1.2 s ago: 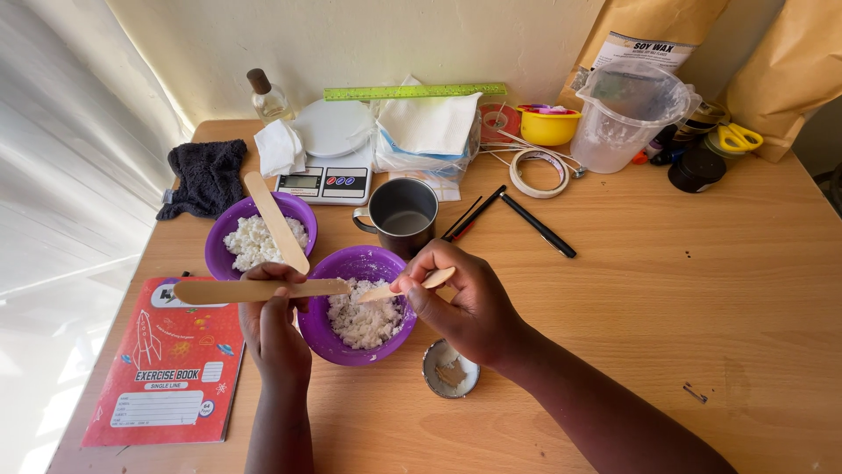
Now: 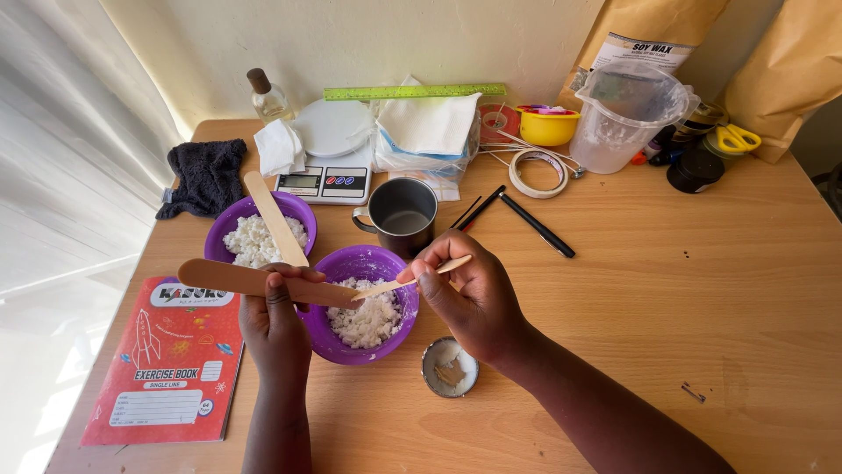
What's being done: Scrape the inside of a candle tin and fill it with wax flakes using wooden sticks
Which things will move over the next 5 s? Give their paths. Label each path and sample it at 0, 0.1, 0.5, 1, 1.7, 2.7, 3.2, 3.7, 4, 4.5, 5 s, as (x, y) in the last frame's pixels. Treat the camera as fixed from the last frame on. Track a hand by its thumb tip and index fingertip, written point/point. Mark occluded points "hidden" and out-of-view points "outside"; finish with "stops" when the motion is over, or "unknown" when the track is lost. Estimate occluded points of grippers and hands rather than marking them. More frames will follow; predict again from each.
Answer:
wide wooden stick with rounded ends: (270, 284) (268, 284) (274, 284) (274, 289) (268, 287) (260, 287) (272, 286) (272, 287) (260, 289) (265, 286) (245, 289)
pale wooden stick with a cut end: (412, 278) (410, 282) (413, 283) (410, 289) (409, 282) (413, 285) (410, 279) (394, 297) (394, 309) (390, 307) (407, 264)
left hand: (272, 274)/(298, 279) (267, 275)/(294, 277) (277, 272)/(301, 279) (276, 278)/(304, 282) (268, 277)/(296, 281) (255, 276)/(281, 279) (274, 277)/(301, 282) (275, 276)/(299, 281) (260, 279)/(286, 279) (269, 275)/(284, 275) (224, 286)/(256, 278)
right hand: (415, 267)/(421, 278) (413, 269)/(419, 280) (416, 270)/(420, 283) (408, 280)/(414, 294) (415, 270)/(422, 283) (411, 274)/(418, 286) (414, 288)/(423, 284) (390, 315)/(400, 312) (390, 317)/(401, 315) (394, 310)/(399, 310) (408, 251)/(421, 239)

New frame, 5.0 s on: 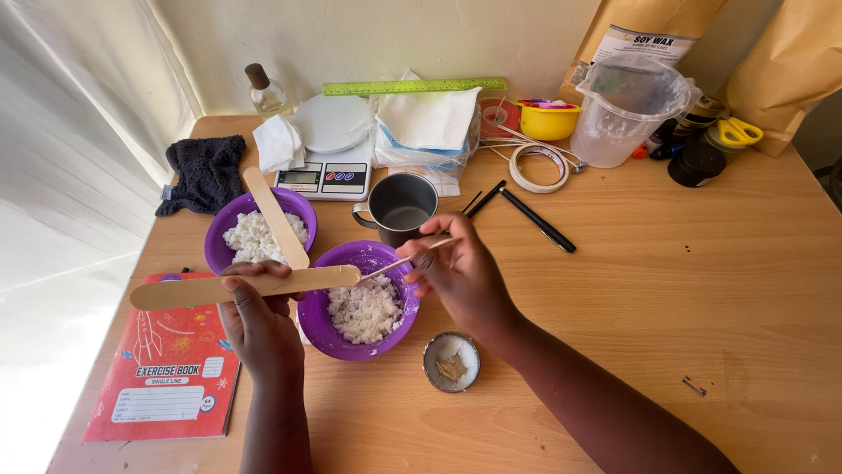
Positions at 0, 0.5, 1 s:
wide wooden stick with rounded ends: (246, 286) (265, 286) (433, 316)
pale wooden stick with a cut end: (408, 259) (408, 259) (464, 267)
left hand: (224, 283)/(257, 275) (236, 280)/(280, 268) (437, 328)/(450, 250)
right hand: (409, 246)/(422, 235) (457, 216)/(454, 226) (438, 332)/(436, 321)

